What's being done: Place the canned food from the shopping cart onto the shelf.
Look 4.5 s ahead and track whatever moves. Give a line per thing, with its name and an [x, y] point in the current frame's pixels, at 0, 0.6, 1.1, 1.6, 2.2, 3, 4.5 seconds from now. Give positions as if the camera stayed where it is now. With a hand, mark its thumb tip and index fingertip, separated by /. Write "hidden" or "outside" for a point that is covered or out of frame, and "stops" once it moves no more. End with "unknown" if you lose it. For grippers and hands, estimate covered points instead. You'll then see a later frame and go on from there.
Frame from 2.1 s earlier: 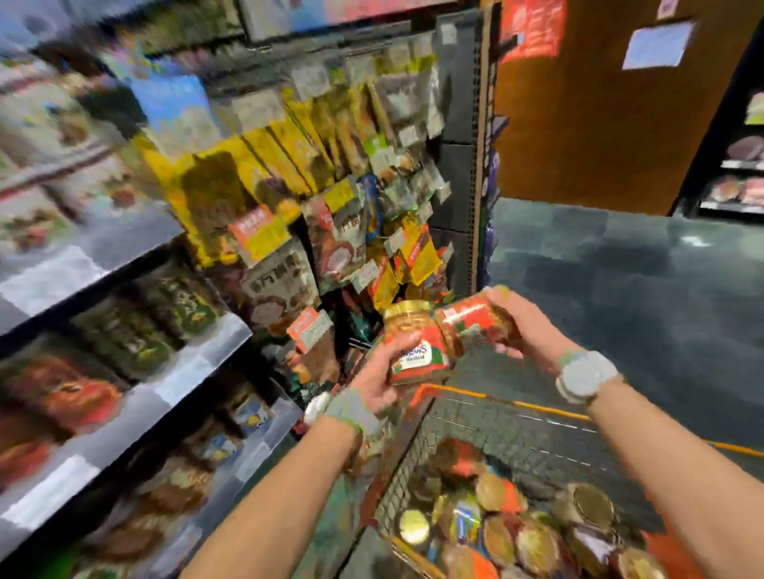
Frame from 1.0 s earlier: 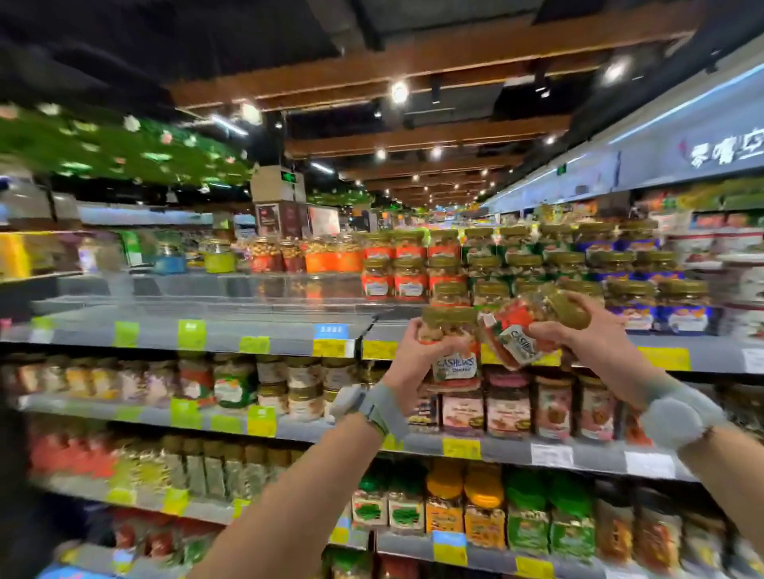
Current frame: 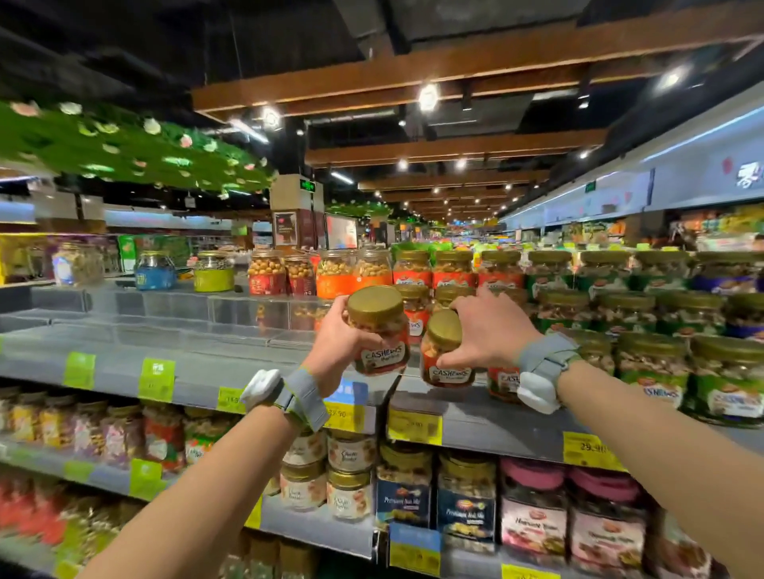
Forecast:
red-label cashew jar with gold lid: [378, 328] [381, 330] [391, 335] [405, 353] [411, 355] [402, 352] hidden
red-label cashew jar with gold lid: [449, 349] [441, 357] [449, 364] [449, 364] [444, 362] [434, 357] hidden
left hand: [386, 350]/[370, 306] [390, 345]/[381, 307] [396, 346]/[393, 316] [405, 366]/[393, 323] [404, 375]/[397, 336] [400, 365]/[384, 330] unknown
right hand: [436, 361]/[458, 323] [430, 359]/[457, 319] [417, 318]/[436, 295] [398, 342]/[406, 317] [444, 361]/[436, 315] [439, 356]/[432, 314] unknown

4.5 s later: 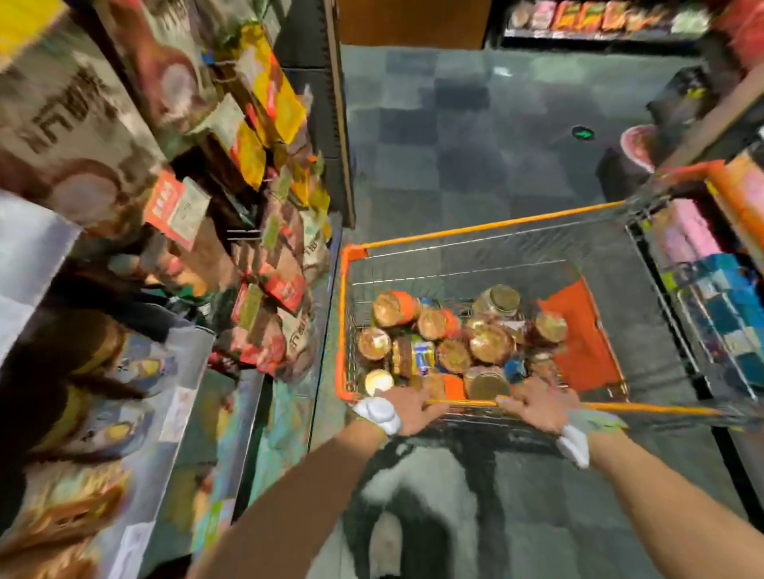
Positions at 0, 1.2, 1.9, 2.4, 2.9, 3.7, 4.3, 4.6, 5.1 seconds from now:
wire shopping cart with orange trim: [501, 316] outside outside outside outside outside outside outside outside
left hand: [449, 401]/[427, 397] outside outside outside outside outside outside outside outside
right hand: [493, 393]/[509, 406] outside outside outside outside outside outside outside outside

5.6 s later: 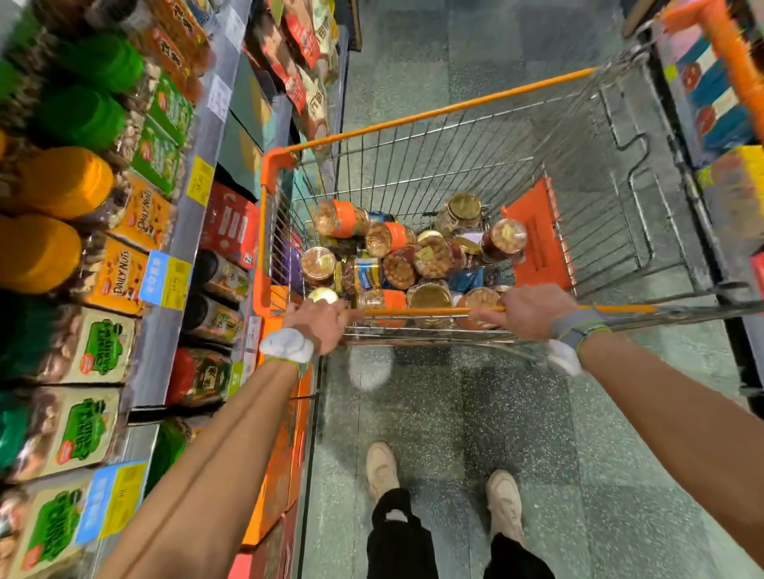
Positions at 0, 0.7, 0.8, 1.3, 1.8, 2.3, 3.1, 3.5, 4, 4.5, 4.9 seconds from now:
orange-label peanut jar: [340, 218] [340, 218] [340, 218] [340, 218] [340, 218] [353, 209] [330, 216] [295, 205] outside hidden hidden
orange-label peanut jar: [388, 239] [388, 239] [388, 239] [388, 239] [388, 239] [388, 239] [379, 237] [350, 192] outside hidden hidden
left hand: [349, 307]/[339, 317] [339, 302]/[355, 301] [340, 298]/[358, 295] [364, 293]/[344, 300] [360, 213]/[344, 206] [346, 204]/[347, 188] [345, 209]/[331, 217] [322, 178]/[296, 212] unknown
right hand: [471, 317]/[517, 322] [467, 308]/[507, 321] [468, 307]/[513, 323] [468, 301]/[490, 298] [425, 202]/[432, 204] [411, 235]/[403, 220] [388, 242]/[398, 229] [356, 184]/[351, 169] outside unknown

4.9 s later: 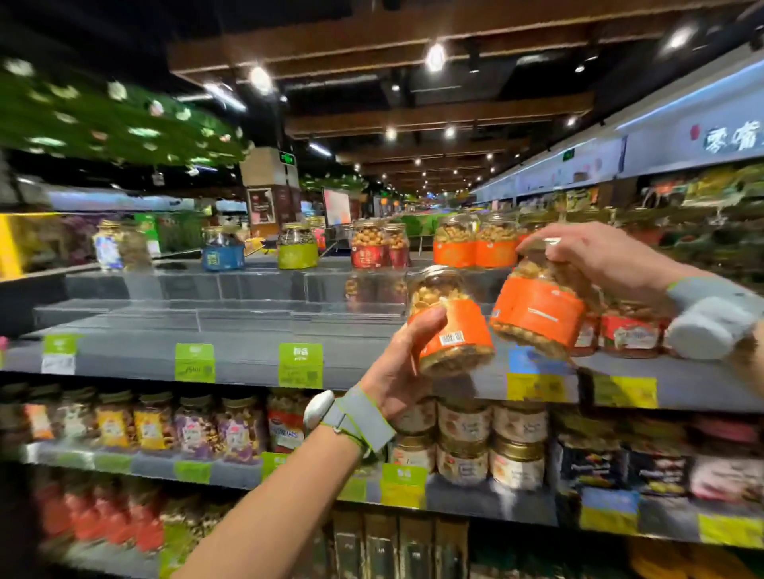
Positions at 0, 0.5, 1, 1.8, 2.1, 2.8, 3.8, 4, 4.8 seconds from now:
orange-label peanut jar: [449, 321] [449, 287] [415, 263] [435, 256] [437, 260] [442, 266] [448, 275] [445, 270] [447, 282]
orange-label peanut jar: [541, 300] [499, 285] [489, 270] [498, 282] stops
left hand: [458, 318]/[471, 321] [460, 272]/[470, 277] [431, 265]/[420, 257] [455, 256]/[430, 247] [458, 262]/[431, 250] [463, 270]/[435, 254] [466, 279]/[444, 260] [451, 282]/[437, 260] [457, 304]/[426, 269]
right hand: [546, 251]/[520, 260] [479, 248]/[476, 249] [473, 241]/[473, 236] [478, 260]/[488, 244] [474, 263]/[479, 243] [488, 262]/[482, 247] [421, 249]/[432, 245] [428, 246]/[427, 230] [429, 265]/[432, 245]

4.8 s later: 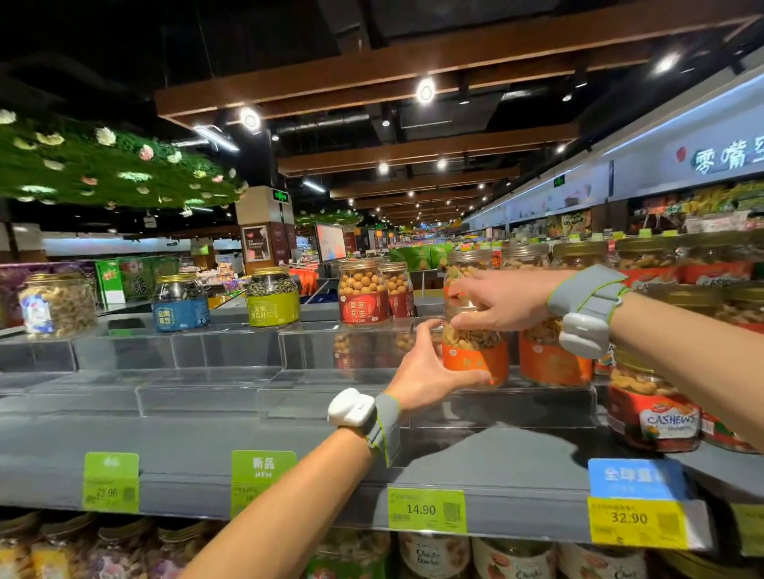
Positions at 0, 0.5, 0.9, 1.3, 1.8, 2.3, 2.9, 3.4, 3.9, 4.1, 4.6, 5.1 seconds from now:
left hand: [494, 377]/[443, 322] [502, 370]/[458, 328] [499, 370]/[460, 331] [501, 371]/[462, 331] [487, 365]/[451, 333] outside unknown
right hand: [449, 321]/[448, 290] [468, 294]/[477, 290] [514, 299]/[526, 289] [520, 298]/[528, 287] [533, 291]/[530, 282] outside unknown

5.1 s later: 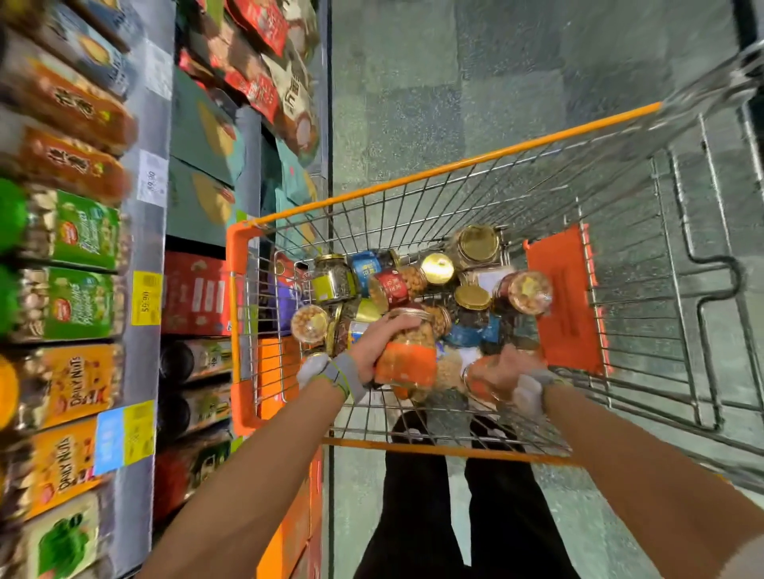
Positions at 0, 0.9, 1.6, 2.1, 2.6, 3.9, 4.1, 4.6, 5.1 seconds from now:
orange-label peanut jar: [407, 353] [56, 436] hidden hidden hidden hidden hidden hidden hidden
orange-label peanut jar: [489, 380] [179, 261] hidden hidden hidden hidden hidden hidden hidden
left hand: [425, 323]/[419, 321] outside/[88, 291] unknown
right hand: [468, 375]/[490, 369] [42, 260]/[161, 221] unknown

